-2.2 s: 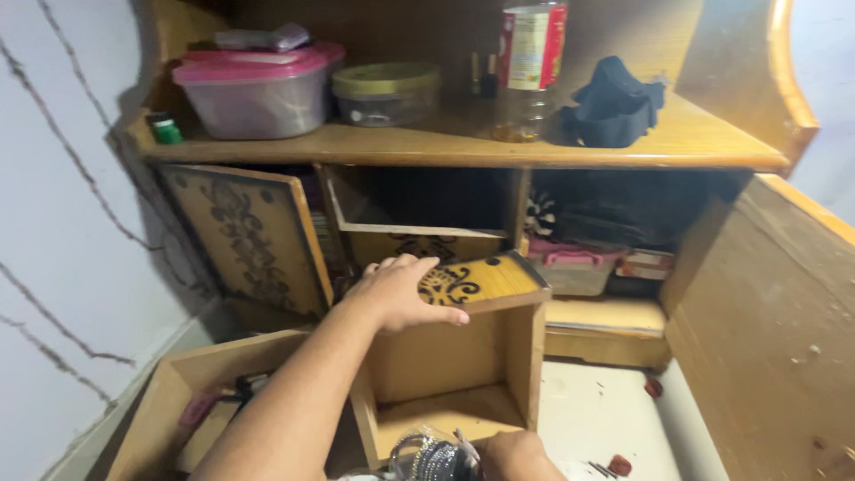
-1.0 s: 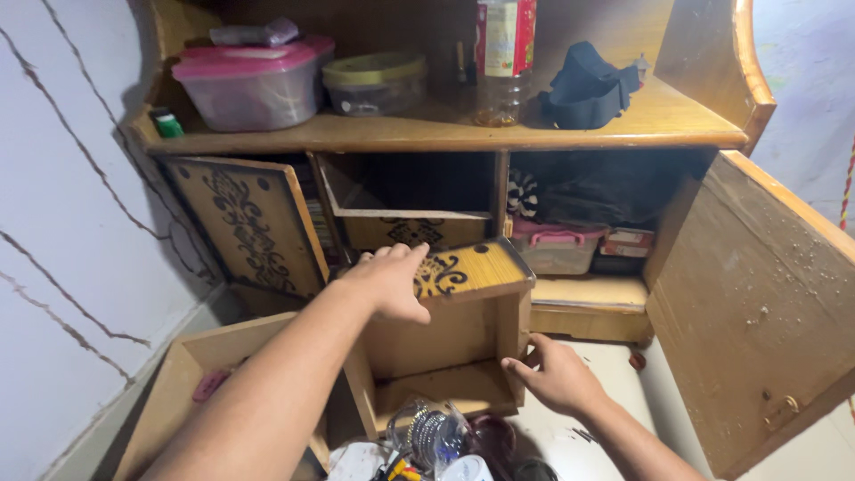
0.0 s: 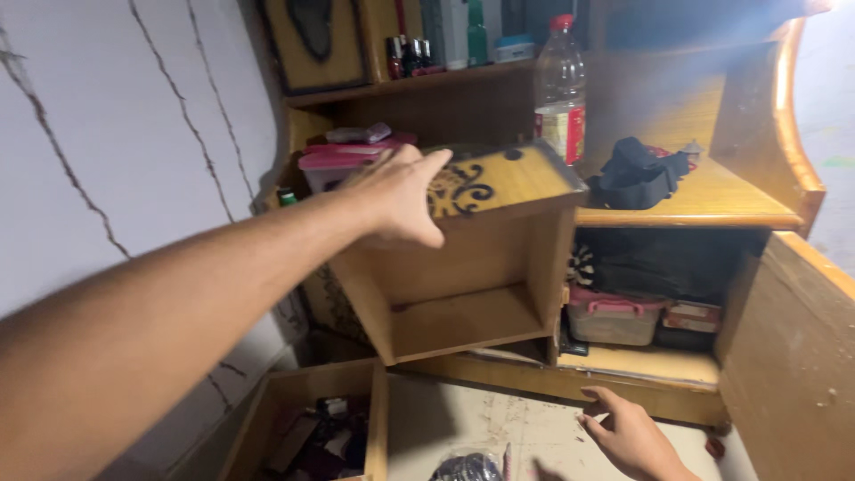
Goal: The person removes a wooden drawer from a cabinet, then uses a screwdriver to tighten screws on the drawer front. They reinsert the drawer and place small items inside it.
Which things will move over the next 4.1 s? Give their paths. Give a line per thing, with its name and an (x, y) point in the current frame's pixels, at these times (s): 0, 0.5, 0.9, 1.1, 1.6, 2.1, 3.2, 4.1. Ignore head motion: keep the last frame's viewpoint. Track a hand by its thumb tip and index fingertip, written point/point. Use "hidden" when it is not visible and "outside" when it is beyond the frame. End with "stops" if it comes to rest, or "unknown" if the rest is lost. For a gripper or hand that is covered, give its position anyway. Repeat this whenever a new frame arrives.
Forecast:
empty wooden drawer with black floral front: (454, 257) (388, 303) (350, 332) (323, 350) (287, 387) (263, 389) (287, 387) (378, 351)
left hand: (433, 245)/(440, 149) (378, 282)/(384, 203) (341, 303)/(338, 231) (313, 314)/(314, 246) (243, 339)/(250, 297) (202, 349)/(205, 345) (222, 345)/(213, 336) (384, 316)/(361, 251)
right hand: (584, 419)/(589, 393) (571, 424)/(566, 393) (517, 352)/(518, 319) (471, 319)/(474, 284) (374, 353)/(398, 335) (261, 371)/(260, 311) (326, 465)/(330, 460) (542, 453)/(540, 426)

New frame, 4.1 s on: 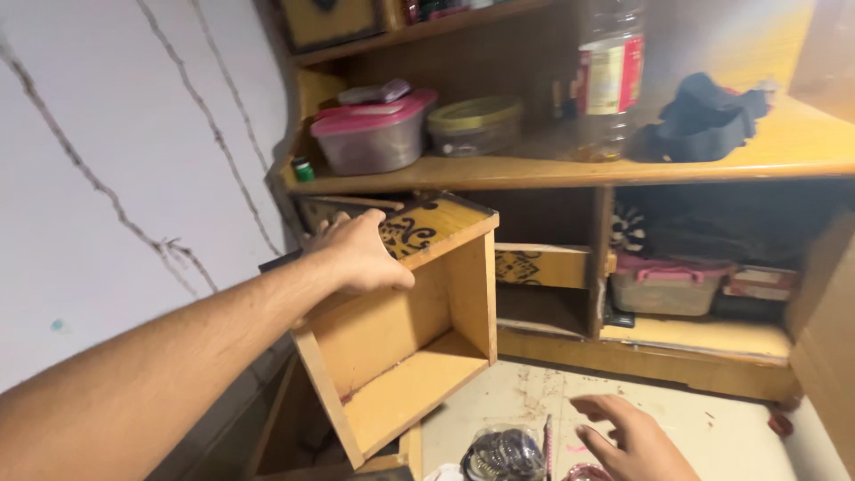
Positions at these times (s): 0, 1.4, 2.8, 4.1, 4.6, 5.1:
empty wooden drawer with black floral front: (398, 327) (577, 338) (542, 327) (527, 345) (523, 333) (517, 345)
left hand: (402, 289)/(376, 219) (589, 342)/(564, 261) (537, 325)/(526, 244) (539, 341)/(506, 282) (543, 319)/(505, 283) (546, 328)/(506, 291)
right hand: (579, 432)/(577, 403) (474, 436)/(466, 413) (534, 398)/(545, 389) (522, 407)/(522, 381) (483, 389)/(487, 375) (512, 366)/(532, 358)

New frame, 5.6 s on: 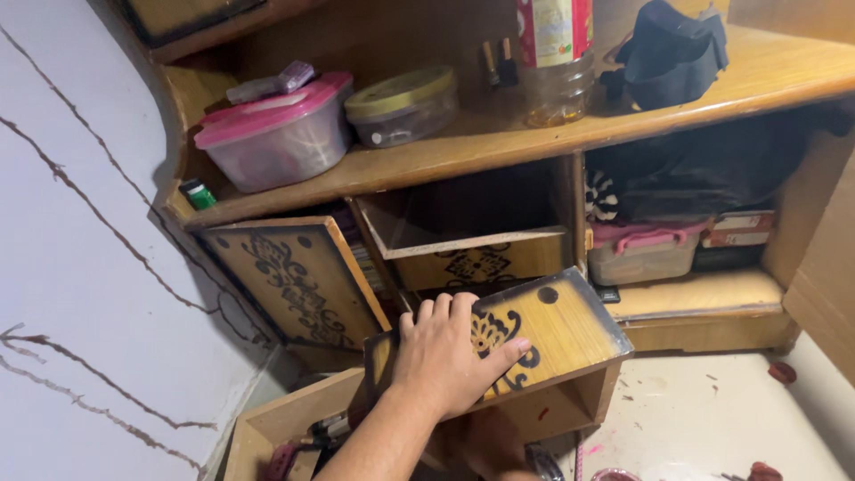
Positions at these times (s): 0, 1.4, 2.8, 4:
empty wooden drawer with black floral front: (494, 377) (503, 382) (503, 464) (509, 480)
left hand: (526, 348)/(467, 308) (526, 344)/(479, 310) (371, 431)/(383, 404) (349, 460)/(385, 418)
right hand: (441, 414)/(447, 408) (493, 436)/(505, 459) (613, 391)/(598, 349) (620, 423)/(601, 371)

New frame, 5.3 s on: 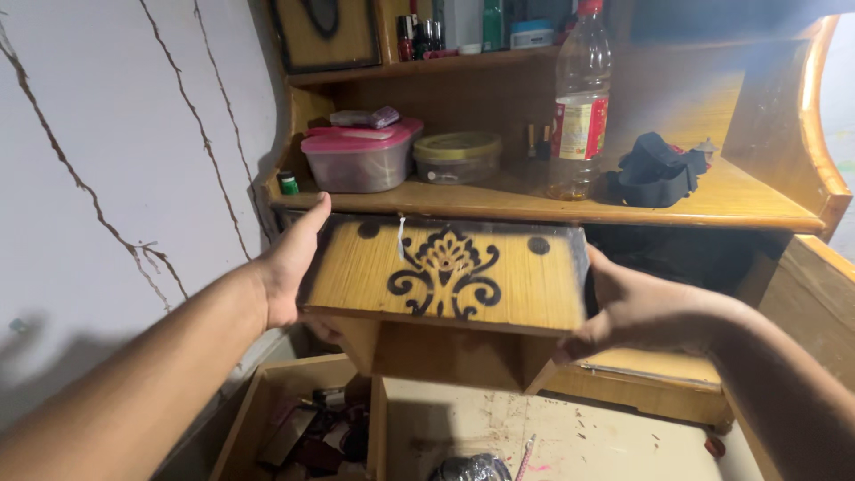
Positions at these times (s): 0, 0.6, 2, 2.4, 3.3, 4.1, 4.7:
empty wooden drawer with black floral front: (448, 297) (384, 337) (300, 400) (321, 399) (405, 359) stops
left hand: (325, 195)/(380, 252) (257, 226)/(312, 318) (253, 362)/(242, 377) (320, 332)/(311, 335) (469, 376)/(467, 358) (515, 386)/(517, 363) (423, 384)/(405, 339)
right hand: (558, 356)/(543, 239) (490, 263)/(473, 283) (381, 318)/(387, 374) (471, 349)/(485, 365) (633, 392)/(638, 379) outside outside

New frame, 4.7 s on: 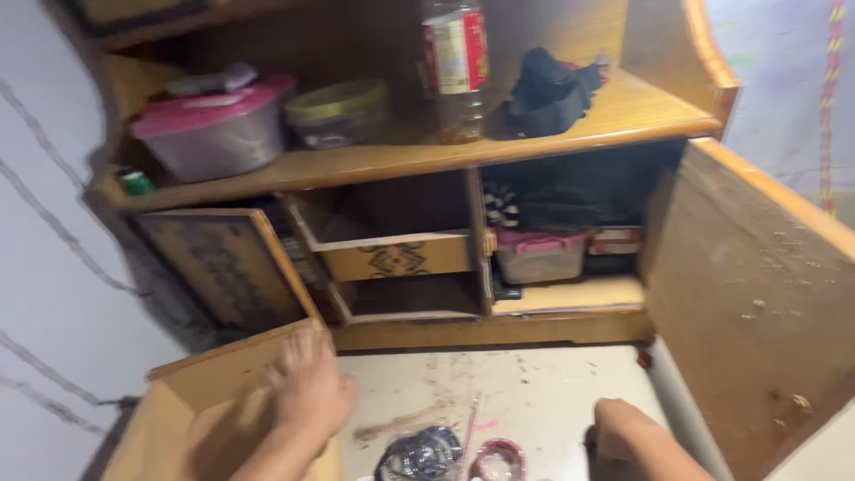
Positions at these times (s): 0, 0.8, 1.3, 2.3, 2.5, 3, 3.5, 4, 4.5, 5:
empty wooden drawer with black floral front: (220, 414) (241, 399) (232, 414) (237, 411) (242, 405) (187, 445) (224, 422) (212, 416) (149, 436) outside
bunch of small dark screws with a red piece: hidden hidden hidden (594, 373) (606, 368) (571, 391) (586, 378) (601, 365) hidden hidden
left hand: (345, 381)/(315, 335) (326, 399)/(301, 374) (329, 402)/(303, 375) (283, 463)/(286, 416) (294, 457)/(303, 404) (307, 442)/(277, 425) (318, 444)/(291, 415) (306, 438)/(285, 411) (280, 421)/(252, 396) (241, 381)/(226, 331)
right hand: (608, 445)/(609, 436) (609, 440)/(620, 428) (570, 394)/(581, 403) (586, 350)/(579, 362) (600, 344)/(581, 349) (548, 369)/(549, 386) (543, 415)/(557, 427) (587, 338)/(577, 347) (574, 354)/(568, 359) (532, 351)/(530, 364)

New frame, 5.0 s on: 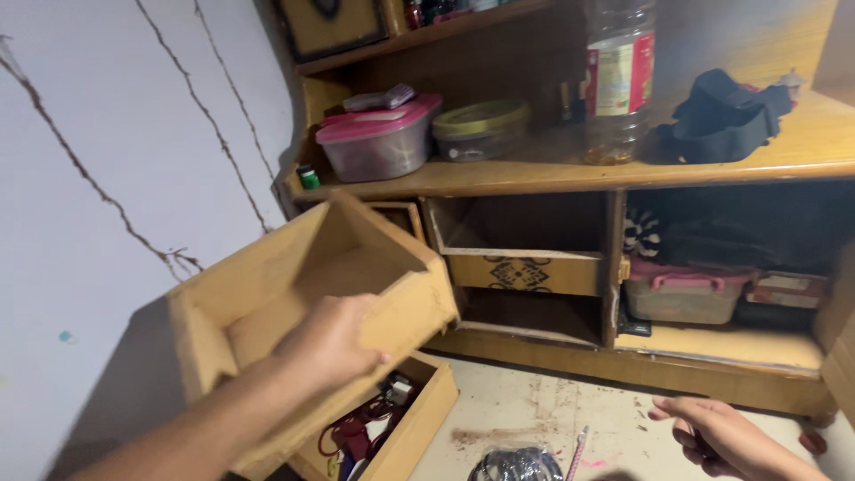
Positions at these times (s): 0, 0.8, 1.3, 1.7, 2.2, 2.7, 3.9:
empty wooden drawer with black floral front: (314, 327) (536, 411) (546, 416) (525, 419) (517, 417) (520, 414) (536, 405)
left hand: (390, 358)/(380, 314) outside outside outside/(539, 470) (555, 471)/(530, 452) (450, 368)/(446, 365) (448, 403)/(427, 406)
right hand: (661, 404)/(655, 418) (654, 444)/(667, 458) (639, 417)/(662, 451) (638, 419)/(640, 449) (657, 424)/(655, 453) (658, 431)/(647, 445) (652, 388)/(646, 459)

